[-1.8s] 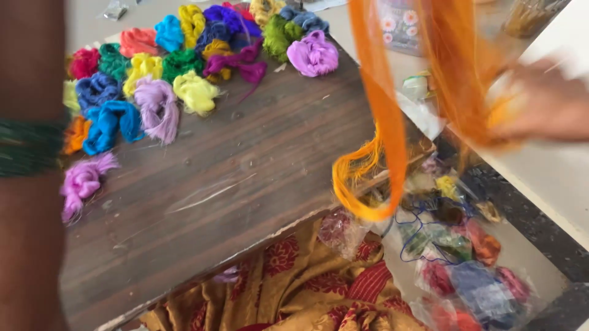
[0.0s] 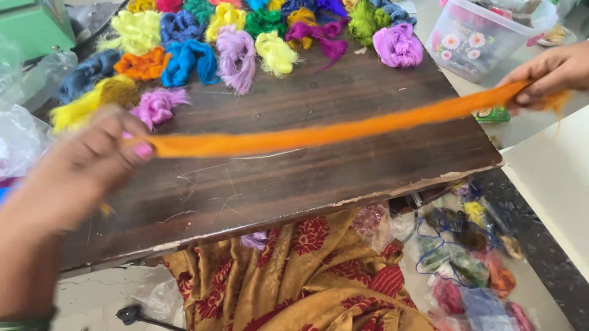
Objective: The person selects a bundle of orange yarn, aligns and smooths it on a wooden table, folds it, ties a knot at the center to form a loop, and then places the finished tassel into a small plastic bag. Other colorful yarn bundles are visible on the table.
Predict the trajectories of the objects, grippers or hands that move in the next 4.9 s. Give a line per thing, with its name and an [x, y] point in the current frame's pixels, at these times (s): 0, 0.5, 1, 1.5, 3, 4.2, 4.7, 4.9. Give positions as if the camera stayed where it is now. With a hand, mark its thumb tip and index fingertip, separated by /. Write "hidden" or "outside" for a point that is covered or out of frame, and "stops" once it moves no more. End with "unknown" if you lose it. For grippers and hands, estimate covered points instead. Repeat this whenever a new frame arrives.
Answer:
long orange yarn bundle: [322, 135] [282, 151] [292, 117] [306, 137] [274, 155] [345, 117] [348, 117] [350, 120]
left hand: [128, 143]/[129, 143] [163, 154]/[160, 158] [163, 156]/[167, 161] [165, 150]/[167, 156] [182, 217]/[68, 162] [156, 132]/[172, 139] [171, 144]/[160, 134] [158, 140]/[136, 123]
right hand: [578, 117]/[544, 97] [252, 138]/[210, 81] [408, 86]/[390, 89] [458, 59]/[424, 30] [190, 165]/[194, 166] [169, 149]/[154, 121] [174, 118]/[159, 113] [166, 115]/[153, 111]

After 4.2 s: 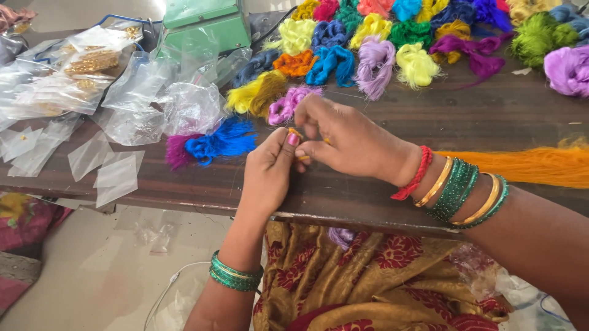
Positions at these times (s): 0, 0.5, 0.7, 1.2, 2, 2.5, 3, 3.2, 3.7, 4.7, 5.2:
long orange yarn bundle: [488, 164] [490, 164] [493, 168] [489, 165] [488, 165] [487, 167] [495, 166] [499, 166] [496, 163] [412, 98] [418, 179]
left hand: [293, 135]/[302, 142] [304, 149]/[296, 137] [294, 142]/[279, 123] [284, 148]/[269, 119] [298, 148]/[286, 124] [284, 144]/[274, 135] [291, 144]/[296, 138] [295, 150]/[297, 144] [264, 136]/[265, 141] [219, 84]/[218, 90] [244, 134]/[249, 133]
right hand: [302, 152]/[298, 127] [310, 126]/[299, 119] [307, 123]/[298, 118] [316, 159]/[274, 143] [301, 158]/[293, 131] [299, 144]/[303, 135] [309, 139]/[304, 133] [311, 139]/[303, 133] [312, 139]/[306, 120] [514, 126]/[486, 127] unknown

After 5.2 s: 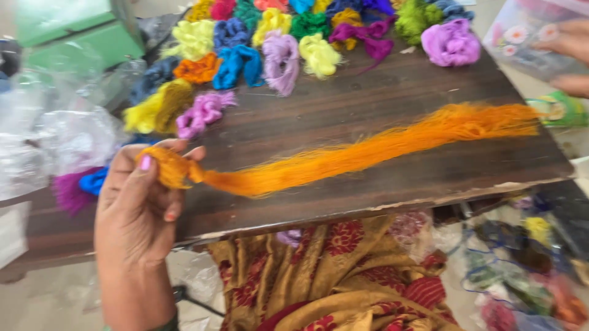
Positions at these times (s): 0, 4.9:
long orange yarn bundle: [336, 161] [304, 67]

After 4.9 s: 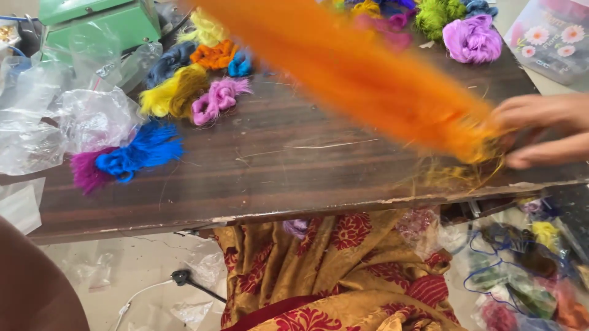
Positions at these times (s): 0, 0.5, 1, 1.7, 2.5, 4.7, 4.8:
long orange yarn bundle: [322, 60] [316, 83] [311, 103] [349, 147] [352, 145] [303, 148] [292, 151]

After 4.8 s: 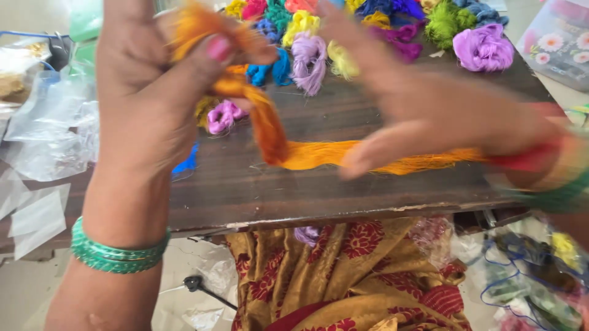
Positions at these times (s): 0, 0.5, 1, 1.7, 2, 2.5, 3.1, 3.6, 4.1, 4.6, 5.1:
long orange yarn bundle: [308, 154] [300, 92] [380, 131] [342, 116] [361, 136] [347, 135] [344, 143] [339, 142] [309, 143] [339, 136] [356, 132]
left hand: [221, 37]/outside [103, 62]/[101, 26] [245, 142]/[250, 137] [184, 125]/[183, 121] [200, 144]/[205, 141] [164, 143]/[164, 141] [148, 150]/[151, 153] [149, 149]/[152, 149] [273, 151]/[262, 112] [242, 149]/[250, 140] [213, 165]/[208, 140]
right hand: [349, 173]/[326, 15] [506, 98]/[484, 104] [550, 86]/[528, 56] [466, 105]/[432, 113] [549, 104]/[532, 110] [445, 134]/[437, 104] [461, 119]/[443, 123] [497, 106]/[492, 61] [328, 143]/[324, 131] [429, 125]/[421, 125] [468, 112]/[456, 66]

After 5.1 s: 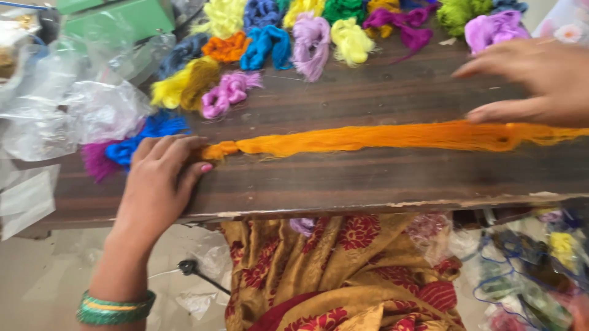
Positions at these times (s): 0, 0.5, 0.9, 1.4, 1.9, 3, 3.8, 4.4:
long orange yarn bundle: [354, 138] [316, 161] [344, 120] [339, 130] [283, 133] [268, 137] [264, 135] [262, 135]
left hand: [203, 166]/[199, 140] [178, 138]/[178, 134] [168, 143]/[176, 138] [159, 150]/[173, 132] [460, 106]/[455, 102] [401, 81]/[403, 95] [398, 66]/[402, 77] [387, 62]/[380, 55]
right hand: [474, 121]/[466, 72] [237, 168]/[204, 122] [490, 98]/[486, 113] [479, 120]/[467, 107] [470, 56]/[461, 40] [417, 49]/[411, 12] [413, 80]/[404, 65] [418, 74]/[409, 64]

